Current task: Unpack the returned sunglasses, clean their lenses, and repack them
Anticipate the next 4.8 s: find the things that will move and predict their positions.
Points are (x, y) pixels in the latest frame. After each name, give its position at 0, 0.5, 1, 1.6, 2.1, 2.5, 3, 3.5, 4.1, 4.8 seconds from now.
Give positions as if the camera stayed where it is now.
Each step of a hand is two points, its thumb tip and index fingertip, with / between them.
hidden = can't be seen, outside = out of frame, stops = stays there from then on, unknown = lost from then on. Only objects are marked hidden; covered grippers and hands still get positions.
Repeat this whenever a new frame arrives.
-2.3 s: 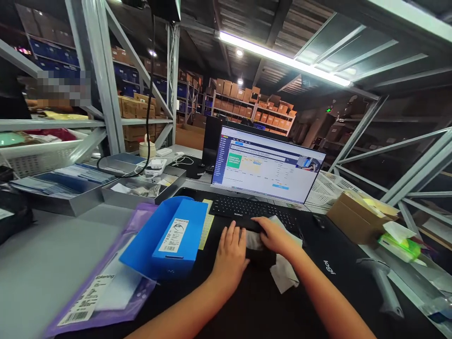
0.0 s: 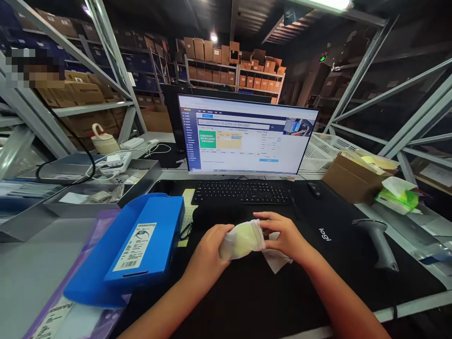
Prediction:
yellow tinted sunglasses lens: (242, 241) (241, 243) (251, 227) (278, 209) (273, 219) (266, 214) (254, 227) (244, 243) (240, 235) (242, 236)
translucent white lens sleeve: (243, 240) (243, 242) (248, 228) (252, 211) (237, 229) (222, 238) (211, 236) (281, 239) stops
pale cleaning cloth: (276, 258) (276, 258) (276, 258) (276, 258) (276, 258) (276, 258) (276, 258) (276, 258) (277, 253) (279, 227)
left hand: (228, 250)/(236, 230) (231, 255)/(238, 234) (223, 223)/(221, 224) (236, 242)/(214, 208) (213, 238)/(224, 229) (193, 251)/(209, 231) (203, 246)/(214, 247) (230, 255)/(238, 238) (234, 250)/(230, 248) (236, 250)/(231, 250)
right hand: (257, 247)/(251, 227) (257, 252)/(252, 228) (277, 233)/(273, 213) (303, 221)/(301, 201) (298, 229)/(295, 205) (288, 225)/(289, 203) (271, 238)/(271, 213) (258, 251)/(254, 225) (282, 249)/(284, 248) (286, 218)/(291, 226)

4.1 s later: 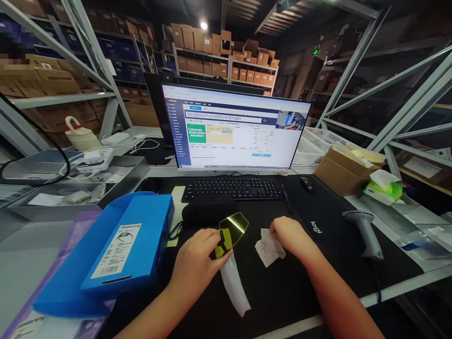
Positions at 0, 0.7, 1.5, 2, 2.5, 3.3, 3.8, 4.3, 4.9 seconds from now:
yellow tinted sunglasses lens: (231, 233) (233, 233) (214, 218) (216, 221) (215, 218) (229, 230) (229, 237) (239, 281) (231, 273)
pale cleaning cloth: (269, 248) (271, 223) (236, 206) (228, 231) (222, 234) (238, 228) (244, 221) (230, 264) (229, 261)
left hand: (225, 249)/(221, 247) (227, 248)/(222, 248) (214, 234)/(207, 237) (218, 239)/(209, 245) (215, 240)/(206, 241) (224, 245)/(219, 246) (220, 249)/(221, 248) (225, 277)/(230, 273) (218, 270)/(225, 266)
right hand: (274, 244)/(276, 243) (278, 213)/(283, 221) (250, 206)/(246, 208) (242, 221)/(238, 222) (220, 247)/(228, 235) (232, 235)/(250, 241) (245, 221)/(264, 224) (239, 266)/(249, 252) (241, 264)/(252, 252)

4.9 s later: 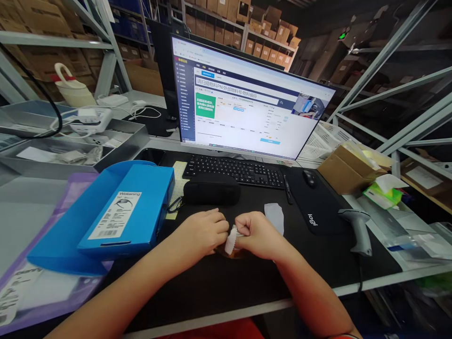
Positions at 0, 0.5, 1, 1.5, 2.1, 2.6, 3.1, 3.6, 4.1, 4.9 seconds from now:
yellow tinted sunglasses lens: (230, 250) (235, 247) (237, 245) (240, 248) (242, 250) (222, 206) (229, 210) (232, 211) (234, 218) (236, 218)
pale cleaning cloth: (232, 240) (253, 248) (260, 249) (262, 252) (266, 254) (255, 202) (230, 232) (235, 225) (249, 209) (252, 208)
left hand: (216, 247)/(224, 244) (219, 251)/(225, 249) (222, 245)/(222, 248) (228, 250)/(227, 249) (225, 253)/(229, 249) (213, 218)/(212, 217) (230, 232)/(222, 233) (226, 229)/(215, 234) (230, 232)/(222, 237) (230, 231)/(221, 238)
right hand: (241, 244)/(253, 234) (253, 252)/(267, 232) (264, 247)/(279, 228) (267, 250)/(281, 230) (267, 257)/(284, 233) (278, 199)/(263, 207) (226, 237)/(249, 242) (228, 229)/(247, 236) (248, 211)/(261, 217) (249, 211)/(257, 212)

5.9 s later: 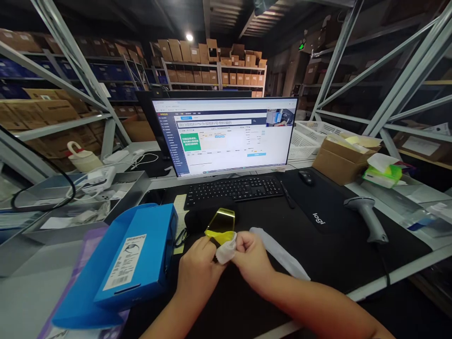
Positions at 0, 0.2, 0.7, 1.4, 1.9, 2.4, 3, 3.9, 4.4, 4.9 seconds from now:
yellow tinted sunglasses lens: (221, 226) (233, 240) (225, 229) (228, 228) (231, 235) (219, 231) (230, 234) (223, 232) (233, 244) (230, 241)
pale cleaning cloth: (226, 250) (241, 225) (228, 247) (234, 238) (265, 200) (239, 238) (235, 249) (226, 253) (249, 233) (227, 277)
left hand: (222, 246)/(216, 262) (229, 255)/(228, 260) (223, 251)/(223, 255) (226, 251)/(223, 259) (220, 250)/(228, 238) (215, 245)/(215, 247) (233, 259)/(226, 248) (226, 251)/(221, 245) (219, 261)/(222, 264) (221, 281)/(230, 269)
right hand: (225, 254)/(246, 254) (240, 230)/(257, 229) (228, 250)/(247, 249) (231, 244)/(252, 243) (268, 196)/(270, 201) (235, 238)/(237, 246) (227, 256)/(250, 247) (221, 260)/(248, 255) (246, 240)/(263, 226) (231, 277)/(242, 264)

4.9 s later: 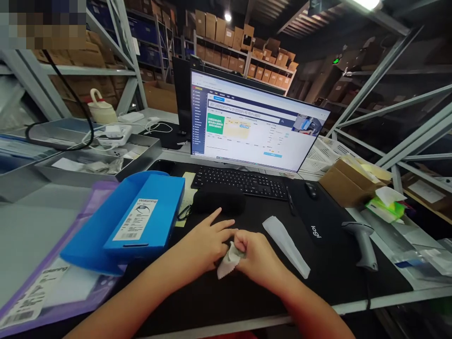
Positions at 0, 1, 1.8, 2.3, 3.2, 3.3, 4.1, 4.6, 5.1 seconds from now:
yellow tinted sunglasses lens: (239, 228) (236, 222) (232, 216) (228, 212) (244, 235) (240, 226) (233, 219) (241, 228) (236, 241)
pale cleaning cloth: (230, 260) (259, 216) (257, 224) (251, 223) (252, 221) (246, 224) (231, 246) (261, 226) (233, 267)
left hand: (218, 262)/(230, 254) (225, 242)/(230, 239) (227, 231)/(227, 230) (225, 228)/(215, 236) (239, 247)/(232, 245) (234, 241)/(227, 244) (225, 234)/(222, 240) (232, 242)/(228, 239) (219, 248)/(228, 245)
right hand: (232, 261)/(247, 252) (260, 215)/(251, 208) (267, 203)/(264, 210) (259, 212)/(253, 208) (254, 215)/(262, 221) (244, 225)/(254, 231) (229, 236)/(245, 248) (258, 213)/(272, 224) (225, 254)/(247, 257)

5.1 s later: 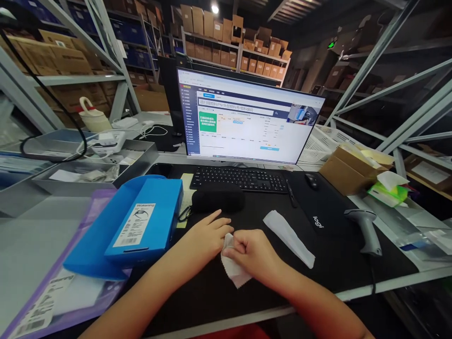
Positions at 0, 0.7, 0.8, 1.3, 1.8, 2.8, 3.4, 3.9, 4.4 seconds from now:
yellow tinted sunglasses lens: (236, 238) (230, 258) (233, 252) (237, 229) (225, 208) (235, 246) (247, 232) (233, 214) (237, 203)
pale cleaning cloth: (234, 264) (241, 262) (249, 262) (254, 230) (230, 228) (235, 229) (269, 242) (289, 221) (239, 231)
left hand: (221, 246)/(229, 243) (218, 253)/(230, 247) (218, 253)/(229, 247) (217, 241)/(223, 234) (218, 224)/(213, 215) (207, 234)/(227, 208) unknown
right hand: (226, 251)/(248, 253) (238, 266)/(259, 252) (246, 270)/(269, 251) (252, 227)/(275, 226) (229, 228)/(249, 237) (231, 237)/(250, 230) (266, 258)/(277, 225) (293, 212)/(300, 210) (239, 226)/(254, 236)

